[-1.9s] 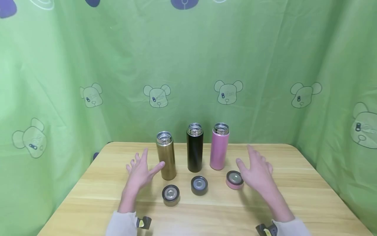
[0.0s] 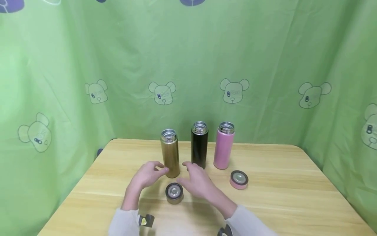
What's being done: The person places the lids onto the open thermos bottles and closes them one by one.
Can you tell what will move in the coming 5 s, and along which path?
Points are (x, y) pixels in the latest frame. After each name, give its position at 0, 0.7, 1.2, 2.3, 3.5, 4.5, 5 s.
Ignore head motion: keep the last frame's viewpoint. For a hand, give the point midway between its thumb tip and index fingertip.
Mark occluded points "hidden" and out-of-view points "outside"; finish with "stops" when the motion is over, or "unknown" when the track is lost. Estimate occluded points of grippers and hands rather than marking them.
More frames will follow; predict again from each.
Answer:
gold thermos lid: (174, 193) (174, 193) (174, 193) (173, 192) (181, 184) (186, 179) (188, 179)
left hand: (176, 168) (177, 170) (176, 171) (176, 172) (173, 154) (179, 143) (183, 145)
right hand: (190, 169) (176, 185) (177, 189) (180, 192) (187, 185) (192, 180) (194, 179)

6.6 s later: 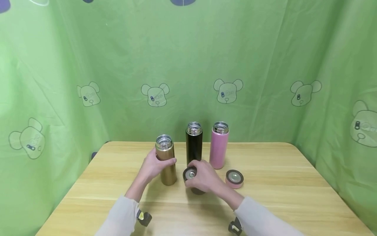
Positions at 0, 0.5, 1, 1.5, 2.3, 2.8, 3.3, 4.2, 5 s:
gold thermos bottle: (167, 160) (170, 166) (178, 172) (181, 175) stops
gold thermos lid: (191, 175) (197, 172) (202, 171) (203, 171) (203, 171) (203, 170) (203, 169) (206, 155) (206, 148)
left hand: (181, 153) (185, 159) (193, 166) (197, 171) (197, 171) (195, 174) stops
right hand: (196, 174) (202, 171) (207, 170) (207, 170) (208, 170) (207, 170) (208, 167) (210, 153) (209, 147)

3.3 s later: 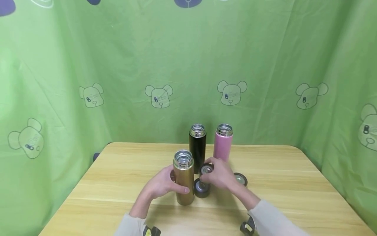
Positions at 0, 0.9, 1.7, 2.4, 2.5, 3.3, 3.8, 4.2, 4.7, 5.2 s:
gold thermos lid: (207, 171) (210, 158) (210, 150) (209, 149) (209, 149) (210, 148) (210, 146) (208, 146) (202, 145) (190, 149)
right hand: (212, 170) (214, 155) (213, 149) (215, 146) (216, 146) (215, 146) (214, 145) (212, 143) (206, 143) (196, 147)

